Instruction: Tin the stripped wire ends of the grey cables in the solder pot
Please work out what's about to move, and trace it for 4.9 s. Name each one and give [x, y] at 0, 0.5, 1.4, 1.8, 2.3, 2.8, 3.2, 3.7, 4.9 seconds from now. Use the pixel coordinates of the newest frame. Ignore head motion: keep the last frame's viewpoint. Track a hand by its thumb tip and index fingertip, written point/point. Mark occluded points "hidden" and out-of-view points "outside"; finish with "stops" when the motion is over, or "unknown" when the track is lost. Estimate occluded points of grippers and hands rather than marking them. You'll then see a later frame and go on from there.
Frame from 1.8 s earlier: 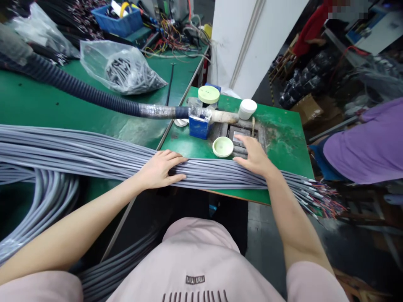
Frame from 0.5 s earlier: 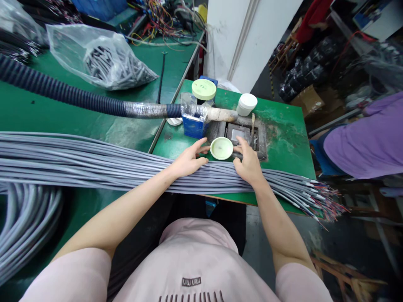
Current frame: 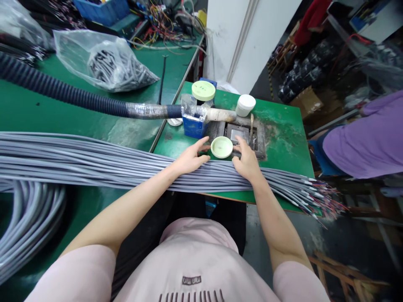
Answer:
grey cable with stripped wire ends: hidden hidden hidden hidden hidden hidden [195, 206] [157, 222] [153, 219]
left hand: [210, 157]/[209, 137] [210, 175]/[211, 161] [212, 179]/[216, 160] [210, 177]/[214, 163] [208, 175]/[211, 170] [246, 194]/[244, 192] [247, 223]/[250, 217] [251, 203]/[244, 204] [240, 198]/[233, 200]
right hand: [235, 158]/[233, 136] [278, 185]/[278, 171] [280, 174]/[281, 158] [277, 171]/[274, 164] [285, 169]/[283, 163] [262, 205]/[253, 194] [328, 219]/[312, 205] [245, 215]/[239, 205] [244, 212]/[236, 210]

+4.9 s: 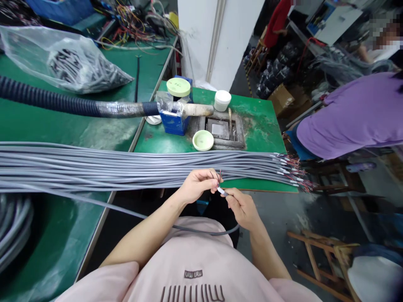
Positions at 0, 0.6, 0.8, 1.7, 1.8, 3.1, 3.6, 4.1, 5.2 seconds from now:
grey cable with stripped wire ends: [135, 214] [144, 216] [152, 216] [136, 204] [132, 205] [144, 202] [147, 203] [148, 204] [128, 206]
left hand: [220, 182]/[215, 186] [231, 186]/[228, 185] [232, 187]/[229, 186] [194, 159]/[192, 154] [195, 159]/[193, 156] [195, 161]/[196, 158] stops
right hand: [227, 196]/[220, 197] [223, 187]/[223, 178] [232, 185]/[222, 181] [225, 140]/[233, 150] [211, 134]/[222, 141] [227, 125]/[231, 131] [226, 127]/[228, 133] [226, 128]/[228, 133] [223, 142]/[229, 154]

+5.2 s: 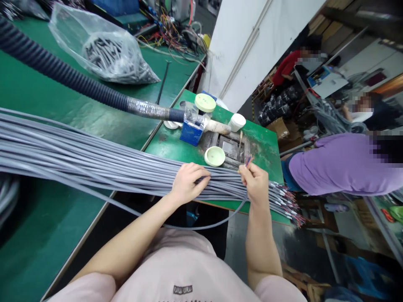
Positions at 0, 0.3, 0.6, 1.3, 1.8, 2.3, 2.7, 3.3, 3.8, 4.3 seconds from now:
grey cable with stripped wire ends: [133, 212] [135, 220] [140, 224] [141, 220] [143, 221] [144, 224] [142, 222] [142, 222] [122, 211] [121, 209]
left hand: [210, 178]/[211, 177] [227, 203]/[228, 189] [226, 196]/[224, 200] [221, 191]/[221, 193] [230, 201]/[229, 204] [234, 206]/[232, 209] [225, 197]/[227, 200] [225, 191]/[226, 196] [196, 175]/[194, 172] [194, 174]/[192, 170]
right hand: [240, 166]/[244, 178] [232, 189]/[230, 199] [226, 197]/[226, 208] [230, 204]/[223, 209] [232, 203]/[229, 210] [236, 185]/[233, 197] [256, 190]/[252, 187] [231, 203]/[227, 197] [237, 151]/[233, 150] [222, 147]/[221, 148]

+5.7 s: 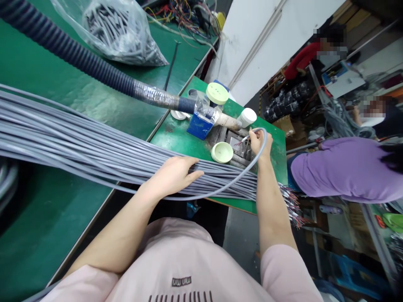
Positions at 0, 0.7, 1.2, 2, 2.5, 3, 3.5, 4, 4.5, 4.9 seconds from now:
grey cable with stripped wire ends: [133, 191] [150, 212] [164, 226] [158, 231] [160, 223] [161, 217] [159, 216] [160, 215] [152, 206] [141, 200]
left hand: [202, 171]/[199, 166] [232, 190]/[232, 187] [248, 207]/[244, 215] [239, 210]/[241, 211] [235, 201]/[232, 194] [235, 200]/[232, 197] [233, 195]/[229, 194] [235, 194]/[227, 194] [216, 172]/[215, 173] [214, 172]/[216, 173]
right hand: [251, 131]/[249, 133] [258, 188]/[256, 182] [242, 226]/[247, 226] [242, 238]/[241, 241] [234, 217]/[226, 223] [228, 213]/[222, 219] [228, 214]/[221, 211] [237, 198]/[234, 194] [255, 151]/[257, 157] [242, 145]/[246, 149]

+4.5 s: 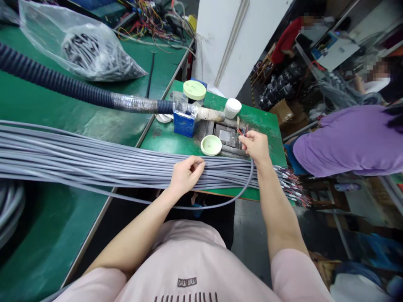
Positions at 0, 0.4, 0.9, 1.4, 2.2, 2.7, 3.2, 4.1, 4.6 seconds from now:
grey cable with stripped wire ends: [140, 201] [140, 202] [139, 202] [141, 199] [126, 206] stops
grey cable with stripped wire ends: hidden hidden hidden hidden [177, 187] [179, 194] [177, 195] [177, 195] [185, 199]
left hand: [203, 164]/[203, 165] [202, 164]/[204, 165] [202, 164]/[204, 164] [204, 165]/[204, 166] [232, 195]/[231, 185] [233, 193]/[231, 192] [235, 197]/[235, 194] [235, 196]/[235, 195] [239, 214]/[240, 213]
right hand: [240, 137]/[243, 143] [230, 135]/[234, 139] [229, 136]/[233, 139] [286, 183]/[280, 185] [239, 203]/[234, 203] [266, 191]/[267, 189] [267, 164]/[263, 160] [263, 171]/[264, 162] [301, 210]/[284, 198]

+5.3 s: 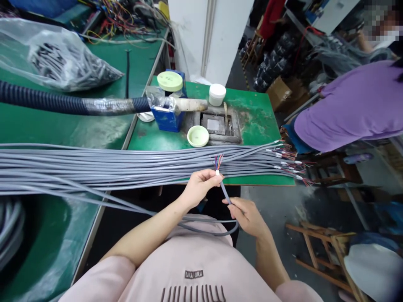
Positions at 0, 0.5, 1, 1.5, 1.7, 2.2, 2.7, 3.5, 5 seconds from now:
grey cable with stripped wire ends: [135, 206] [134, 208] [133, 207] [131, 207] [131, 207] [127, 208] [114, 207] [122, 199] [138, 199]
left hand: [223, 177]/[220, 182] [219, 172]/[219, 176] [216, 177]/[216, 177] [217, 178]/[213, 179] [223, 182]/[218, 183] [217, 174]/[214, 176] [201, 164]/[199, 167] [184, 153]/[184, 160] [186, 152]/[185, 158]
right hand: [229, 205]/[222, 202] [229, 195]/[222, 195] [224, 196]/[216, 197] [224, 197]/[216, 197] [220, 195]/[222, 175] [221, 176]/[217, 171] [203, 160]/[200, 161] [198, 134]/[202, 139] [219, 121]/[220, 123]

